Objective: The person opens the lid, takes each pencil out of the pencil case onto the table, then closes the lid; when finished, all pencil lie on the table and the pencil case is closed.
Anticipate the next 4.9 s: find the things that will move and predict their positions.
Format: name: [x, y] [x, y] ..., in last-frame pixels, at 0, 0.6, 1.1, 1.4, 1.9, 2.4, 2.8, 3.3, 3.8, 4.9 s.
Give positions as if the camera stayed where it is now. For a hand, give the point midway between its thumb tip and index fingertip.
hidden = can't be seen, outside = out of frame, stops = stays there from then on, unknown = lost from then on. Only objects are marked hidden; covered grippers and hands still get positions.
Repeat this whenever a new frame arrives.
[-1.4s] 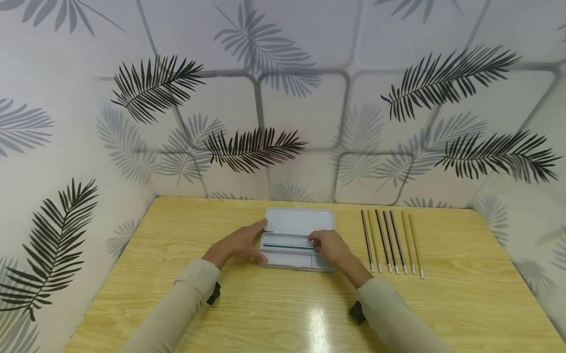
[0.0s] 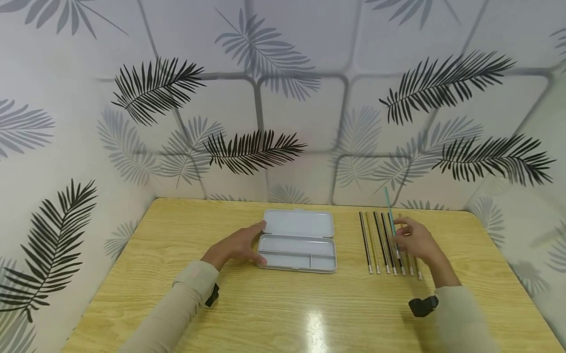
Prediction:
teal pencil: [393, 224] [420, 244] stops
red pencil: hidden hidden hidden hidden hidden [289, 253] [290, 250] [317, 219] [374, 210] [432, 249]
right hand: [385, 224] [413, 244] [401, 236] [352, 230] [316, 240] [309, 247] [308, 247] [321, 226] [367, 212] [423, 247]

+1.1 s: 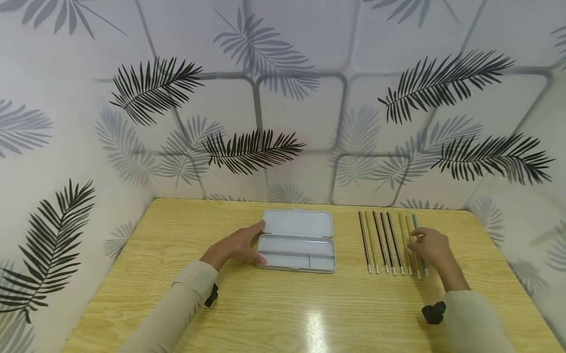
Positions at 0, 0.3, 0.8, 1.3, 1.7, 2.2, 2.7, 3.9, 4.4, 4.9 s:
red pencil: hidden hidden hidden [288, 252] [290, 250] [316, 219] [374, 209] [431, 248] stops
right hand: [400, 235] [351, 230] [316, 240] [308, 247] [307, 247] [320, 226] [367, 211] [423, 246] [362, 216] unknown

